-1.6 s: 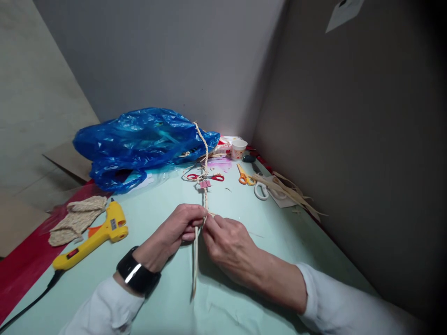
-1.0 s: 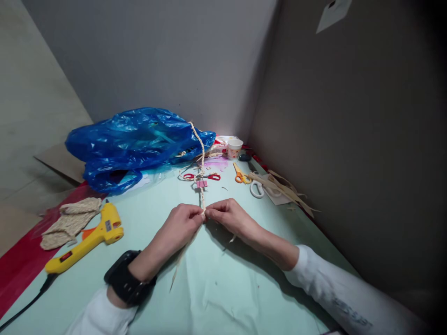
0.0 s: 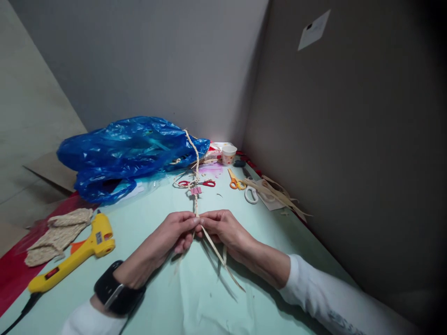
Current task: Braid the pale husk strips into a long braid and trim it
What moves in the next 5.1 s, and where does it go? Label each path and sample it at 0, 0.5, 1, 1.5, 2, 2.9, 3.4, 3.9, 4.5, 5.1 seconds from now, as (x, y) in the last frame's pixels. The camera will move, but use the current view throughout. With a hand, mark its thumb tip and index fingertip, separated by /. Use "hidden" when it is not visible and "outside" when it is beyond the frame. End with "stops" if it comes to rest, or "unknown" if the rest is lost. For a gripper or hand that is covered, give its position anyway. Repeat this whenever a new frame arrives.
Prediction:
left hand: (202, 217)/(199, 228) (201, 225)/(193, 231) (197, 225)/(186, 232) (201, 225)/(197, 232) (200, 227)/(196, 245) (203, 223)/(199, 235) (201, 227)/(194, 237) (202, 226)/(198, 235) (201, 227)/(191, 237) (199, 231)/(192, 249)
right hand: (196, 220)/(194, 230) (203, 225)/(202, 231) (198, 240)/(197, 246) (195, 223)/(199, 238) (199, 222)/(202, 237) (197, 225)/(199, 234) (199, 224)/(197, 221) (203, 226)/(203, 231) (198, 250)/(196, 251) (201, 227)/(209, 241)

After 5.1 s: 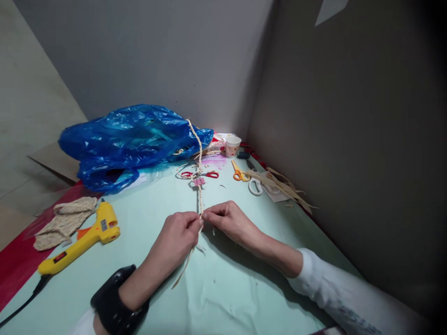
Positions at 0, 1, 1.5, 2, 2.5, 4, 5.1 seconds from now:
left hand: (204, 221)/(197, 238) (200, 212)/(201, 222) (202, 219)/(201, 227) (201, 225)/(193, 230) (203, 223)/(198, 231) (204, 219)/(201, 224) (203, 222)/(200, 230)
right hand: (206, 216)/(213, 230) (201, 216)/(200, 228) (213, 226)/(209, 230) (199, 244)/(198, 248) (216, 227)/(219, 233) (199, 218)/(194, 228) (197, 251)/(195, 251)

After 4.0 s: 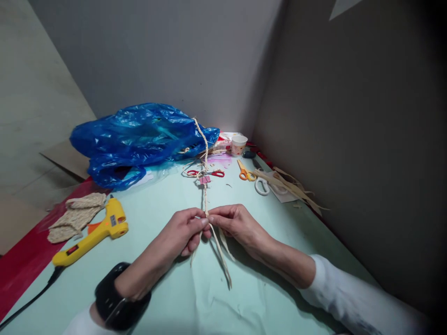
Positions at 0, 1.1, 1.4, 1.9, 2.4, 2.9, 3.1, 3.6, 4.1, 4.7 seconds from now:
pale husk braid: (205, 195) (204, 196) (203, 196) (201, 195) (200, 194) (197, 191) (196, 191) (195, 186) (196, 190) (199, 191)
pink binder clip: (205, 180) (205, 180) (205, 180) (204, 181) (205, 180) (204, 182) (203, 181) (206, 168) (203, 208) (201, 213)
left hand: (210, 218)/(207, 222) (209, 220)/(206, 229) (209, 219)/(207, 228) (200, 216)/(200, 229) (198, 215)/(198, 227) (191, 209)/(192, 220) (191, 209)/(192, 219) (190, 208)/(190, 219) (195, 205)/(197, 215) (198, 208)/(196, 202)
right hand: (206, 216)/(200, 226) (204, 250)/(201, 249) (214, 180)/(214, 181) (202, 175)/(204, 176) (203, 174)/(206, 176) (205, 179)/(203, 181) (202, 180)/(202, 181) (207, 164)/(213, 164) (205, 202)/(207, 202) (207, 207)/(207, 207)

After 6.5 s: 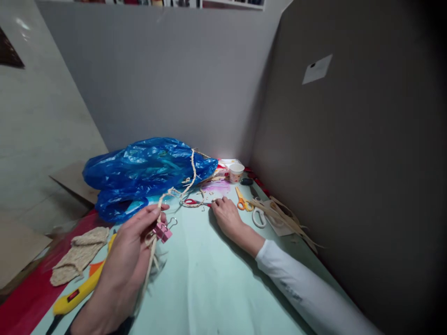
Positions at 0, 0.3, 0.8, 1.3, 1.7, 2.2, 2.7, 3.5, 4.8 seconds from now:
pale husk braid: (166, 195) (188, 176) (182, 187) (184, 196) (186, 204) (193, 202) (200, 206) (205, 212) (222, 218)
pink binder clip: (163, 232) (189, 193) (179, 217) (186, 229) (192, 239) (196, 245) (203, 251) (213, 261) (215, 261)
red-handled scissors: (201, 203) (202, 207) (212, 195) (236, 189) (222, 194) (212, 206) (212, 214) (223, 224) (233, 216)
left hand: (164, 212)/(165, 205) (186, 179)/(188, 172) (183, 204)/(183, 198) unknown
right hand: (218, 209)/(214, 208) (216, 218)/(213, 219) (230, 210)/(226, 211) (254, 200)/(247, 204) (253, 201)/(252, 203) (239, 213)/(238, 216) (215, 228)/(218, 207) (215, 234)/(219, 221) (225, 225)/(229, 213)

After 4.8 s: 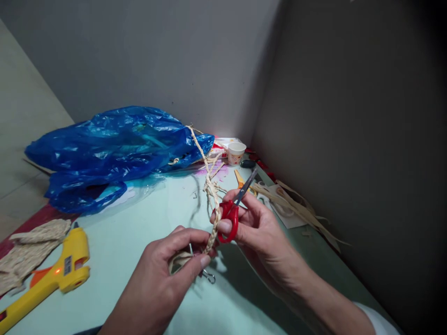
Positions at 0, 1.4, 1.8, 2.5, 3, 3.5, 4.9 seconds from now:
pale husk braid: (217, 209) (222, 211) (217, 212) (212, 215) (210, 225) (212, 221) (194, 199)
pink binder clip: (205, 273) (207, 276) (208, 283) (199, 273) (199, 272) (199, 271) (164, 274)
red-handled scissors: (233, 207) (239, 204) (233, 209) (220, 223) (218, 221) (222, 220) (211, 226)
left hand: (217, 251)/(219, 247) (215, 245)/(214, 232) (214, 246)/(209, 235) (207, 240)/(194, 241) (204, 241)/(199, 241) (205, 244)/(211, 245) (185, 223)/(186, 239)
right hand: (220, 222)/(227, 203) (224, 217)/(233, 200) (216, 231)/(228, 207) (212, 242)/(224, 211) (218, 240)/(234, 219) (221, 234)/(227, 221) (223, 233)/(203, 219)

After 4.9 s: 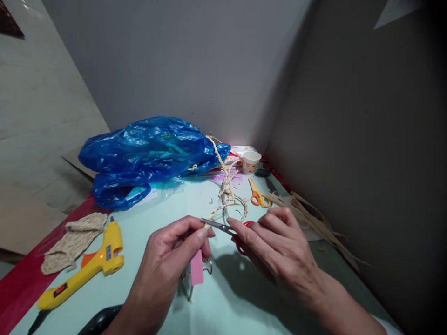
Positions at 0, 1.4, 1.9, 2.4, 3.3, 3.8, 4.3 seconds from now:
pale husk braid: (219, 207) (239, 224) (215, 205) (213, 204) (217, 207) (210, 207) (204, 211)
pink binder clip: (197, 268) (215, 297) (180, 260) hidden hidden (178, 277) (177, 289)
red-handled scissors: (232, 232) (257, 222) (240, 237) (231, 235) (245, 221) (230, 205) (215, 193)
left hand: (213, 227)/(213, 241) (237, 256)/(236, 250) (205, 235)/(212, 226) (208, 236)/(215, 229) (210, 233)/(210, 228) (193, 221)/(198, 226) (194, 220)/(202, 224)
right hand: (242, 239)/(226, 225) (238, 236)/(238, 215) (244, 244)/(238, 230) (239, 248)/(230, 227) (246, 229)/(240, 214) (227, 217)/(222, 199) (211, 200)/(208, 188)

